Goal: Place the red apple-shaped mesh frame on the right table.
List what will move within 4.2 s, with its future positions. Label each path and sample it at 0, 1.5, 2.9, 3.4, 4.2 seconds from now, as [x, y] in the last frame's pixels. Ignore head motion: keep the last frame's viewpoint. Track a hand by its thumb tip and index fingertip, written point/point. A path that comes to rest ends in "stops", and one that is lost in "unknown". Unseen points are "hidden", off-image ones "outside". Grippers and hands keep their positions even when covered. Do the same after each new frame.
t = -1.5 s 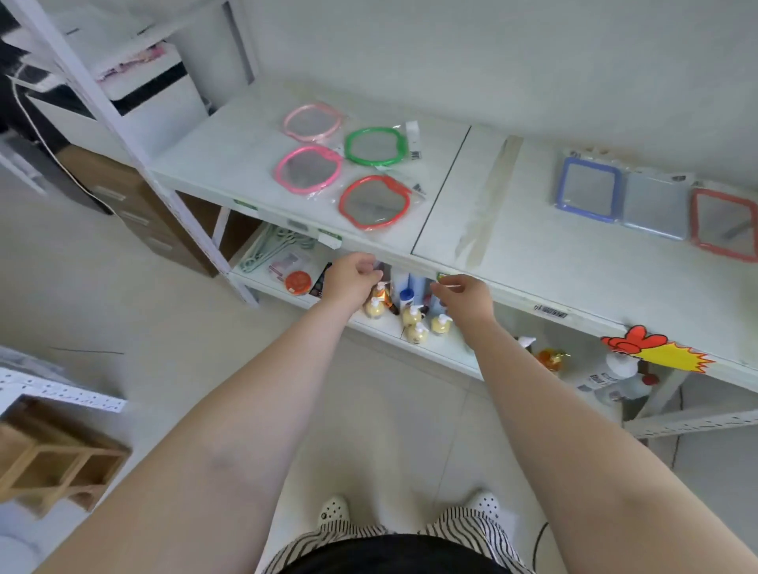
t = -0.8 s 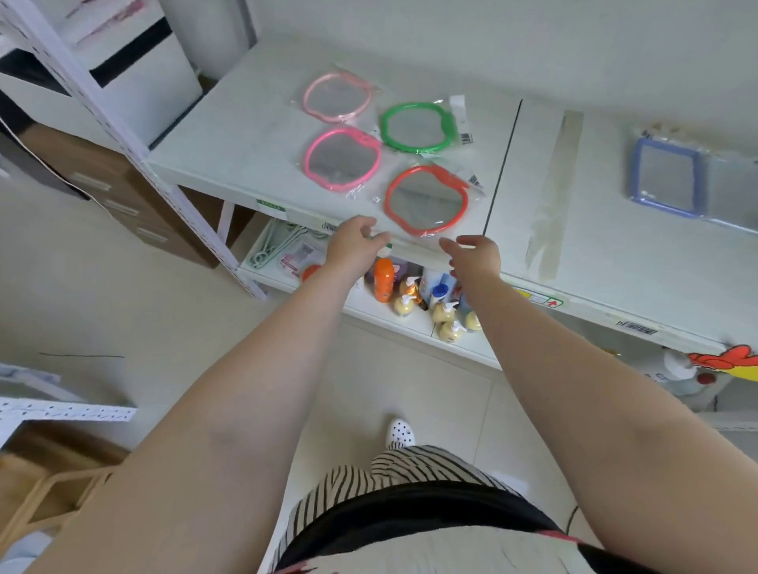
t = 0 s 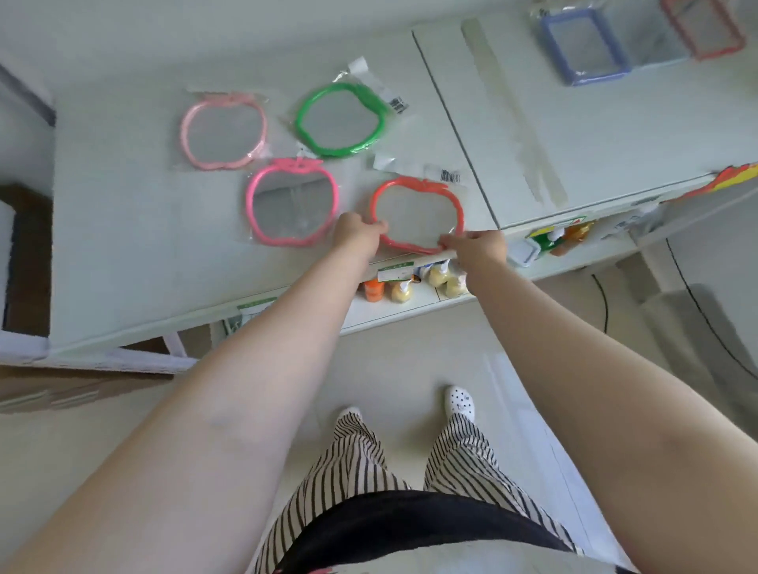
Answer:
red apple-shaped frame: [416, 215] outside outside outside outside
left hand: [386, 220]/[377, 226] outside/[747, 268] outside outside [756, 111]/[740, 113]
right hand: [439, 241]/[450, 244] outside outside outside outside

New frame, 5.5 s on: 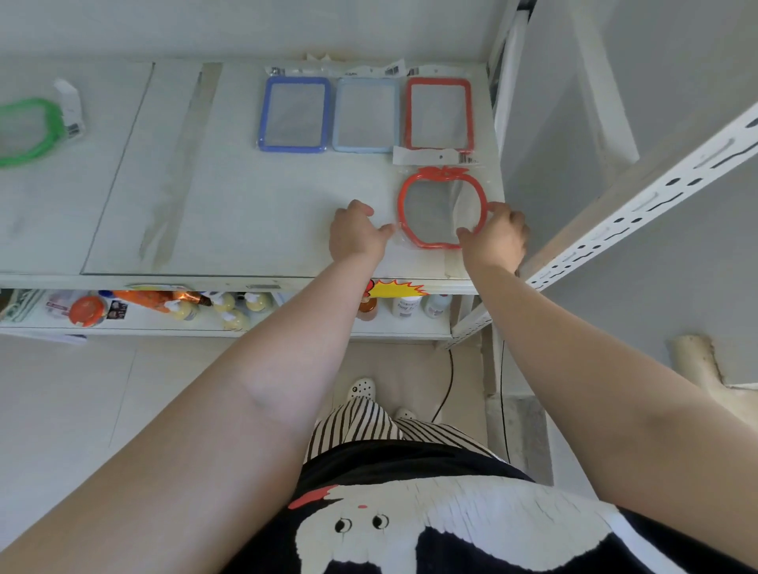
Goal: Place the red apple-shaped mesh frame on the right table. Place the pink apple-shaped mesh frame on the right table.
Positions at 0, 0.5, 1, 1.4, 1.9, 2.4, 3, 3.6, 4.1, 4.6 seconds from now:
bright pink apple-shaped frame: hidden outside outside outside outside outside outside outside outside [72, 445]
left hand: [392, 222]/[369, 211] [186, 290]/[171, 264] outside outside outside outside outside outside outside [37, 436]/[68, 408]
right hand: [465, 228]/[492, 207] [258, 268]/[264, 238] [28, 329]/[24, 295] outside outside outside outside outside outside [61, 508]/[90, 508]

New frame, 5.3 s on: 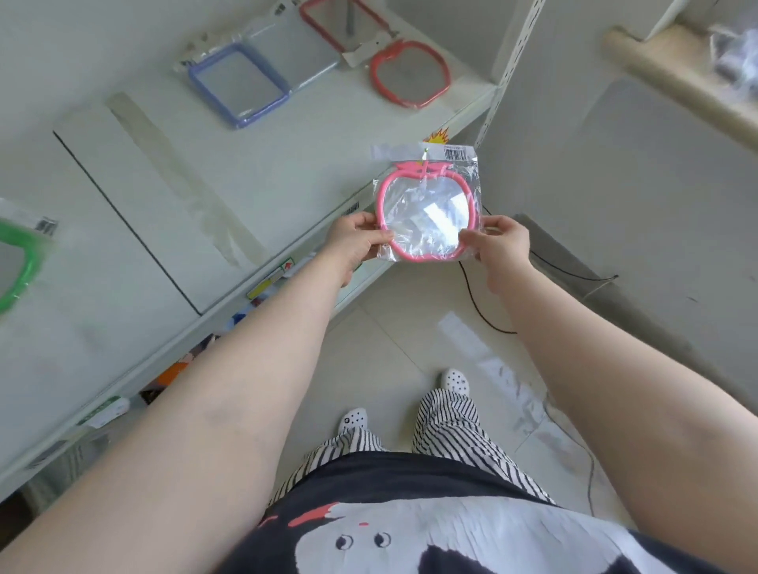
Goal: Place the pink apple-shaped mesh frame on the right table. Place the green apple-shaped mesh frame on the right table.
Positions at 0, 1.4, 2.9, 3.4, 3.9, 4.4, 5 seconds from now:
bright pink apple-shaped frame: [426, 213] [355, 112] stops
left hand: [393, 240]/[391, 227] [351, 134]/[337, 133] [343, 186]/[312, 175] [321, 346]/[289, 328] [181, 534]/[143, 508] outside outside
right hand: [460, 237]/[473, 225] [387, 101]/[386, 92] [382, 148]/[373, 127] [351, 291]/[323, 272] [240, 452]/[210, 425] [53, 462]/[19, 440] outside

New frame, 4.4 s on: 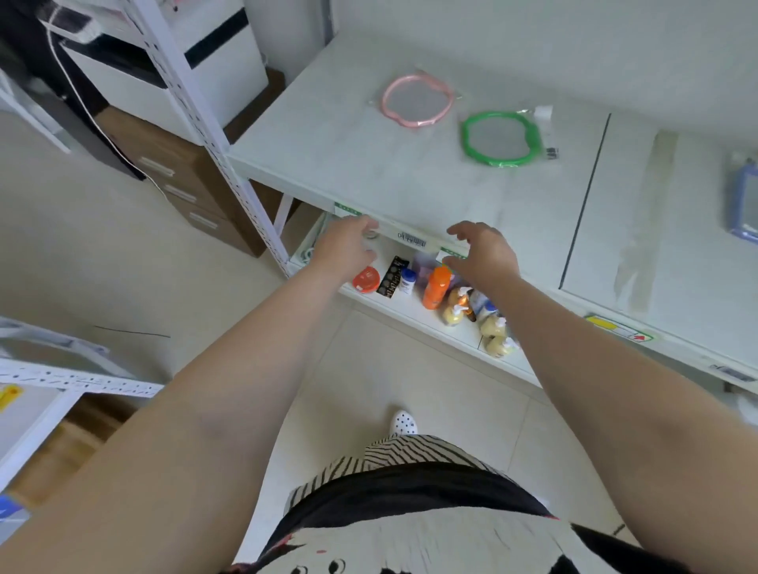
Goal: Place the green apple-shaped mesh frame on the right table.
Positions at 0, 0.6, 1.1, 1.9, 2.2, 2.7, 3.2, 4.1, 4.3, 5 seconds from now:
green apple-shaped frame: [501, 138] [501, 138] [501, 138] [500, 140] [500, 146] [509, 157] [466, 192] [534, 456] [596, 484] [743, 371]
left hand: [372, 252]/[375, 223] [394, 159]/[410, 137] [439, 153]/[459, 137] [477, 120]/[479, 111] [484, 128]/[478, 123] [479, 134]/[476, 128] [427, 173]/[425, 166] [486, 426]/[488, 417] [543, 453]/[547, 445] [693, 348]/[689, 334]
right hand: [446, 257]/[450, 230] [443, 187]/[456, 166] [476, 196]/[500, 182] [505, 165]/[521, 176] [510, 157]/[517, 173] [518, 182]/[537, 187] [478, 227]/[489, 233] [552, 524]/[565, 523] [620, 556]/[636, 555] outside

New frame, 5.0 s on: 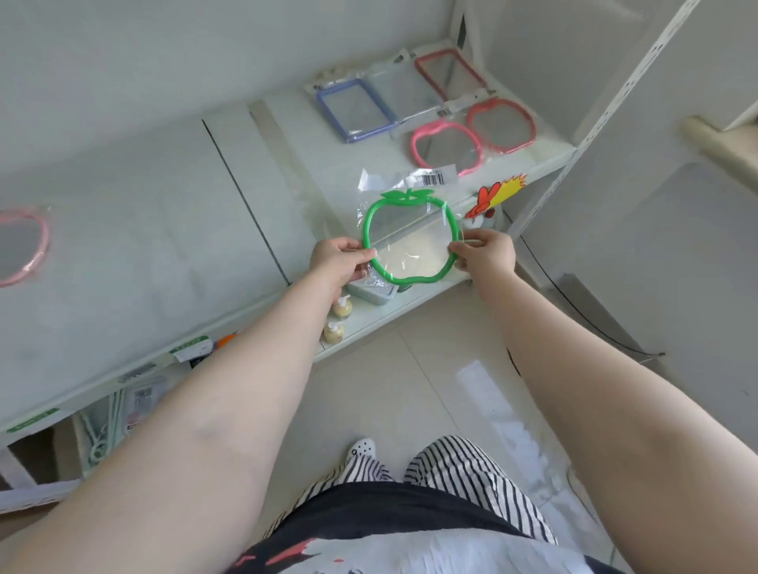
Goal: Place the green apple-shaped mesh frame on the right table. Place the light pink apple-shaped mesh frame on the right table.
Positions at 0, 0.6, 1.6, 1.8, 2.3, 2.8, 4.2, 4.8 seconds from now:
green apple-shaped frame: [411, 238] [392, 182] [385, 181] [385, 182] [385, 181] [385, 174] stops
left hand: [376, 254]/[369, 245] [375, 198]/[365, 197] [368, 190]/[360, 193] [368, 190]/[356, 196] [362, 190]/[343, 191] [306, 256]/[285, 238] outside outside
right hand: [451, 249]/[458, 238] [427, 173]/[429, 166] [420, 168]/[421, 161] [419, 167]/[421, 160] [420, 166]/[424, 156] [354, 223]/[349, 205] outside outside

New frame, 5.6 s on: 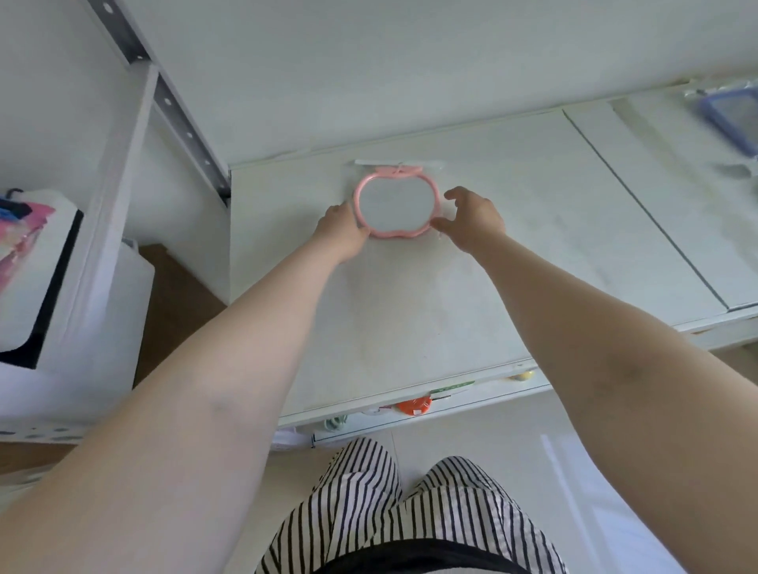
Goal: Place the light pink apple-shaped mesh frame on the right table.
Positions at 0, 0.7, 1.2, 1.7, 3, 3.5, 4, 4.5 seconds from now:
light pink apple-shaped frame: [396, 204] [407, 221] [498, 313] [636, 396] outside outside [713, 219] [698, 222]
left hand: [366, 227]/[354, 213] [371, 242]/[372, 236] [453, 346]/[445, 330] [603, 444]/[585, 421] outside outside [754, 234]/[726, 232] [719, 234]/[715, 226]
right hand: [432, 218]/[449, 193] [454, 238]/[453, 237] [570, 359]/[569, 350] [741, 476]/[737, 459] outside outside outside outside/[755, 148]

